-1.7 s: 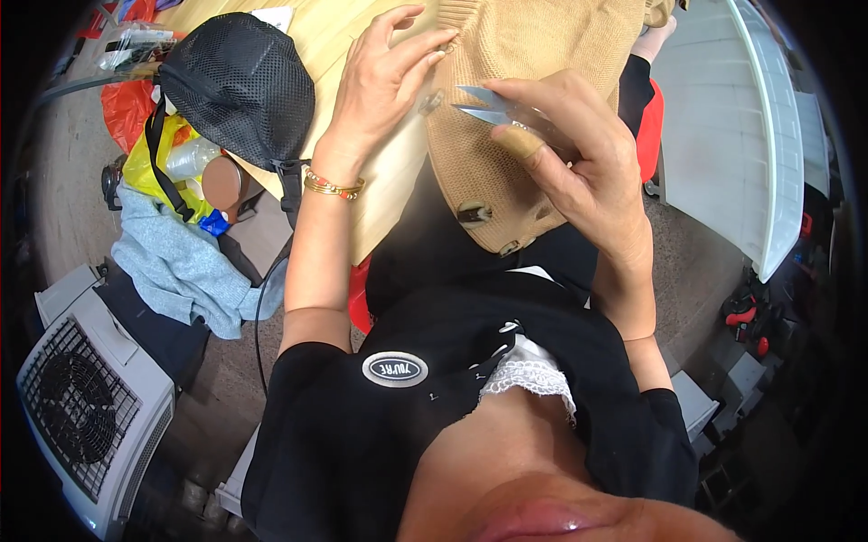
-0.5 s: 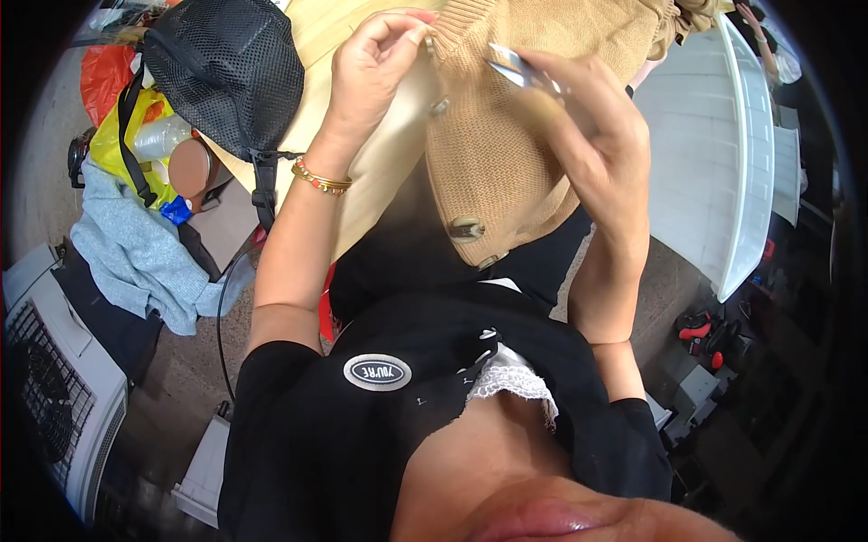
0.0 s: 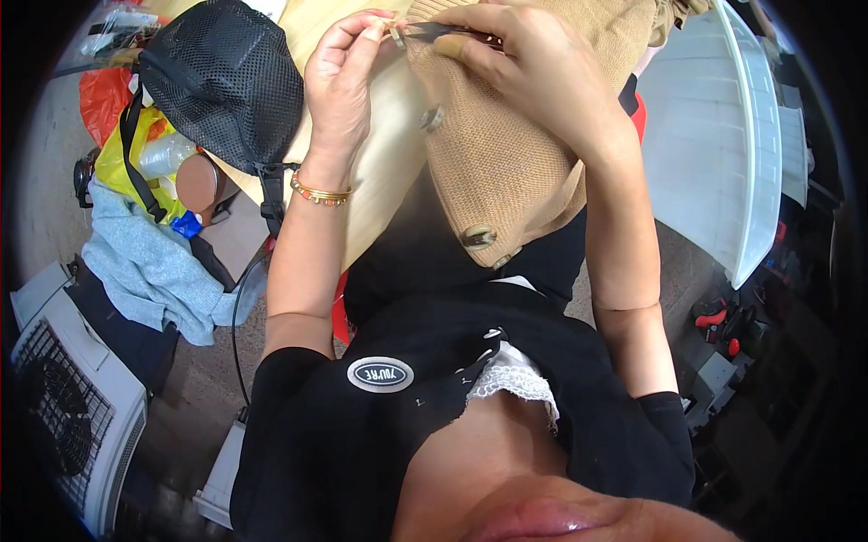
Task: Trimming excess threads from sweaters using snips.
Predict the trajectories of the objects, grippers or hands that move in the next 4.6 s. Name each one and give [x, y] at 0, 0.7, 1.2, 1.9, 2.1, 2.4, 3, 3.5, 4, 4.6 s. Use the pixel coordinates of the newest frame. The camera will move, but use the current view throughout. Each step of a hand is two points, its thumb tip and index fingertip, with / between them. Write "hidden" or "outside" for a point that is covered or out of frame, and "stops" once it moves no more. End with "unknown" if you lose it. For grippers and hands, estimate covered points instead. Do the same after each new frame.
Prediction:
metal thread snips: [458, 34] [432, 36] [430, 36] [428, 36] [460, 26] [486, 14] [512, 38] [524, 63] [521, 63] [582, 80]
tan knit cardigan: [509, 142] [503, 158] [498, 166] [496, 165] [499, 162] [507, 157] [530, 145] [565, 152] [562, 155] [575, 146]
left hand: [369, 27]/[384, 16] [370, 30]/[383, 20] [376, 29]/[385, 23] [359, 29]/[368, 18] [357, 27]/[367, 19] [387, 33]/[408, 37] [388, 36]/[419, 1] [426, 32]/outside [430, 38]/outside [435, 20]/outside
right hand: [454, 40]/[453, 20] [465, 43]/[466, 39] unknown

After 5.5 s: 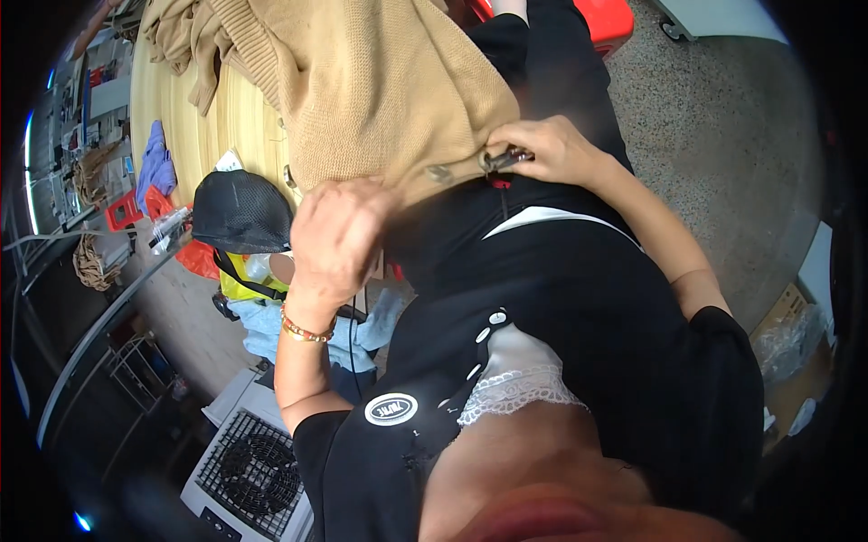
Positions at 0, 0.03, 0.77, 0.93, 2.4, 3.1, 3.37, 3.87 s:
metal thread snips: [506, 160] [506, 157] [550, 20] [536, 21] [520, 17] [557, 13] outside [513, 15]
tan knit cardigan: [387, 95] [385, 91] [395, 52] [403, 59] [456, 39] [449, 60] [428, 63] [380, 79]
left hand: [380, 218]/[392, 192] [367, 213]/[376, 191] [371, 62]/[381, 32] [411, 28]/[406, 15] [436, 34]/outside [432, 38]/[426, 2] [374, 58]/[394, 46] [345, 57]/[342, 14]
right hand: [510, 170]/[495, 144] [510, 164]/[494, 141] [530, 39]/[516, 23] [505, 37]/[496, 26] [512, 34]/outside [512, 26]/[494, 3] [550, 10]/outside [467, 24]/outside

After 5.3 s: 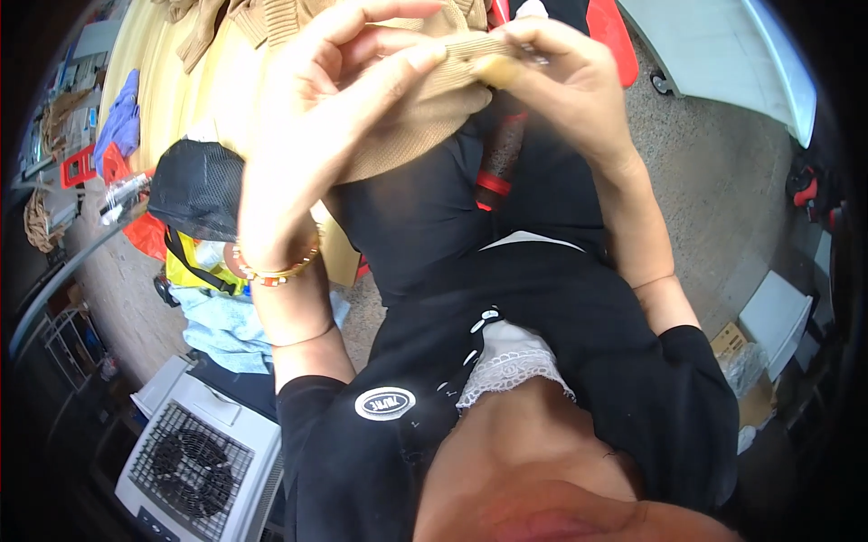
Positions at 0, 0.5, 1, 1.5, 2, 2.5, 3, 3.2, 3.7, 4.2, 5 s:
metal thread snips: [532, 57] [562, 19] [435, 77] [412, 79] [592, 38] [568, 17] [416, 92] [409, 89] [424, 49] [567, 32] [424, 82]
tan knit cardigan: [427, 95] [409, 94] [379, 117] [339, 141] [383, 96] [395, 79] [358, 97] [361, 102] [374, 84] [380, 31] [364, 73]
left hand: [413, 52]/[417, 9] [354, 86]/[374, 71] [345, 78]/[355, 34] [312, 119]/[304, 59] [320, 94]/[355, 84] [324, 114]/[341, 92] [319, 94]/[334, 83] [319, 84]/[337, 72] [335, 85]/[349, 73] [353, 67]/[364, 58] [327, 81]/[348, 85]
right hand: [491, 69]/[485, 43] [527, 33]/outside [434, 102]/[411, 56] [428, 96]/[404, 61] [527, 76]/[531, 53] [531, 22]/outside [422, 113]/[387, 73] [419, 105]/[381, 71] [411, 91]/[385, 31] [518, 50]/[523, 43] [427, 99]/[399, 52]

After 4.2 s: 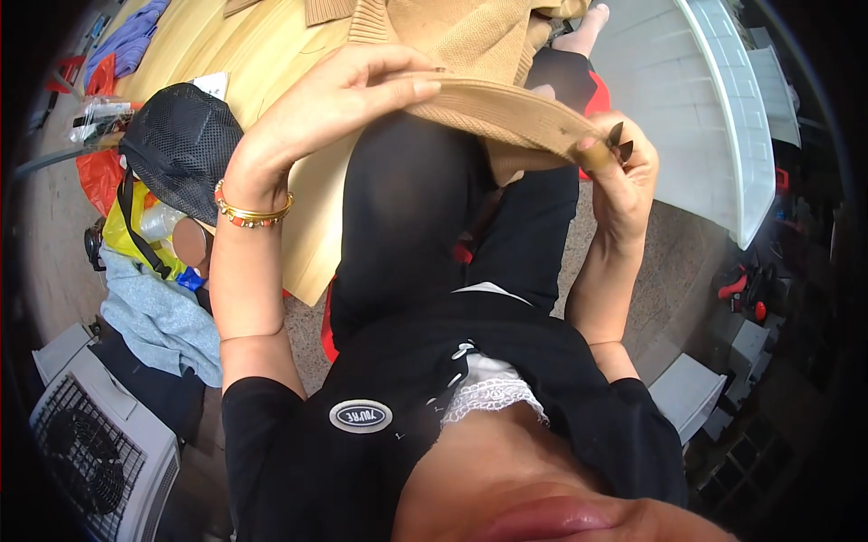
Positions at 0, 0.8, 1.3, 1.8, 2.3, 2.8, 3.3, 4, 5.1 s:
metal thread snips: [617, 146] [498, 138] [476, 139] [505, 133] [630, 117] [633, 107] [547, 83] [568, 91] [784, 258]
tan knit cardigan: [475, 75] [442, 106] [435, 107] [462, 83] [517, 75] [536, 62] [513, 40] [503, 6] [735, 173]
left hand: [435, 93]/[435, 88] [440, 98]/[437, 109] [430, 109]/[431, 99] [455, 105]/[448, 117] [450, 99]/[464, 64] [503, 31]/[512, 45] [510, 32]/[508, 52] [511, 44]/[497, 62] outside
right hand: [578, 145]/[580, 140] [488, 152]/[497, 105] [471, 155]/[474, 113] [471, 150]/[478, 115] [610, 111]/[596, 104] [606, 100]/[620, 76] [530, 95]/[550, 53] [537, 101]/[561, 53] [774, 242]/[777, 231]

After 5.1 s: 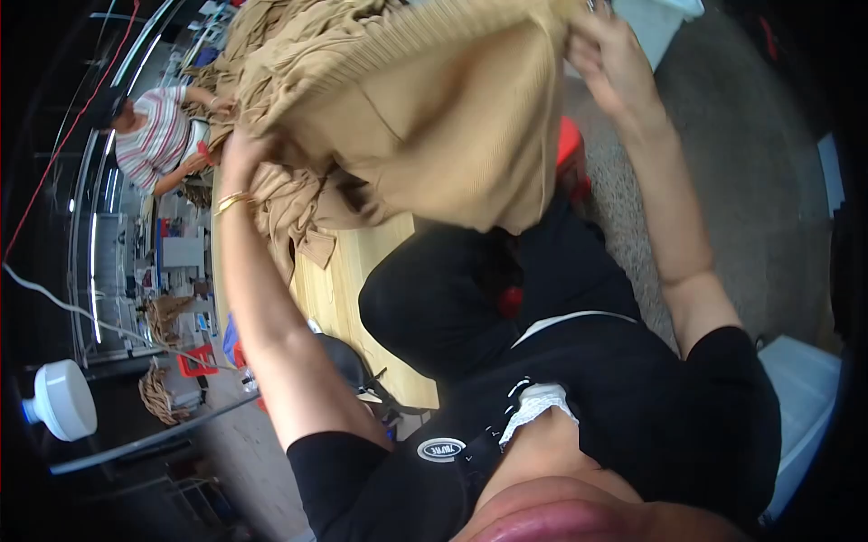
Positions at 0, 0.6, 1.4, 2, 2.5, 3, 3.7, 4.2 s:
metal thread snips: [591, 8] [360, 144] [244, 330] [532, 88] [574, 126] [594, 143] [608, 138] [490, 180]
tan knit cardigan: [441, 122] [257, 249] [307, 362] [286, 302] [299, 310] [266, 306] stops
tan knit cardigan: hidden hidden hidden hidden [298, 192] [313, 182] [282, 182] [357, 278]
left hand: [274, 140]/[269, 136] [182, 349]/[173, 307] [280, 311]/[240, 295] [159, 336]/[156, 313] [225, 277]/[227, 278] [320, 182]/[311, 180] [291, 202]/[286, 198] [388, 337]/[365, 312]
right hand: [566, 29]/[554, 20] [343, 200]/[332, 177] [238, 348]/[228, 342] [520, 76]/[501, 78] [570, 129]/[559, 130] [587, 143]/[577, 145] [599, 141]/[585, 141] [480, 190]/[466, 194]

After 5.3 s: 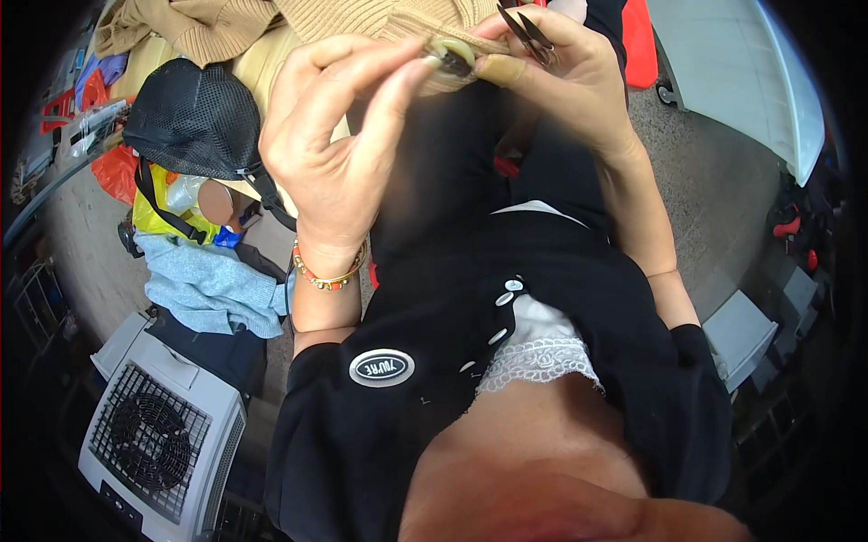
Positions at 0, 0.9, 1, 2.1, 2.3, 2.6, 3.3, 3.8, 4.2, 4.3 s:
metal thread snips: [532, 38] [474, 62] [475, 62] [520, 63] [522, 64] [530, 47] [534, 59] [492, 83] stops
tan knit cardigan: [400, 27] [383, 20] [384, 19] [407, 18] [419, 17] [428, 26] [406, 45] [401, 44] [393, 40] [394, 39]
left hand: [424, 72]/[412, 41] [404, 79]/[408, 56] [403, 80]/[408, 56] [426, 64]/[427, 43] [439, 65]/[438, 40] [448, 66]/[452, 49] [445, 99]/[458, 82] [434, 103]/[435, 89] [419, 94]/[411, 68] [418, 94]/[406, 69]
right hand: [479, 75]/[471, 39] [491, 82]/[475, 24] [490, 82]/[475, 24] [477, 83]/[482, 37] [481, 81]/[486, 36] [504, 82]/[509, 22] [529, 101]/[509, 21] [545, 96]/[521, 58] [520, 60]/[554, 62] [518, 58]/[549, 60]

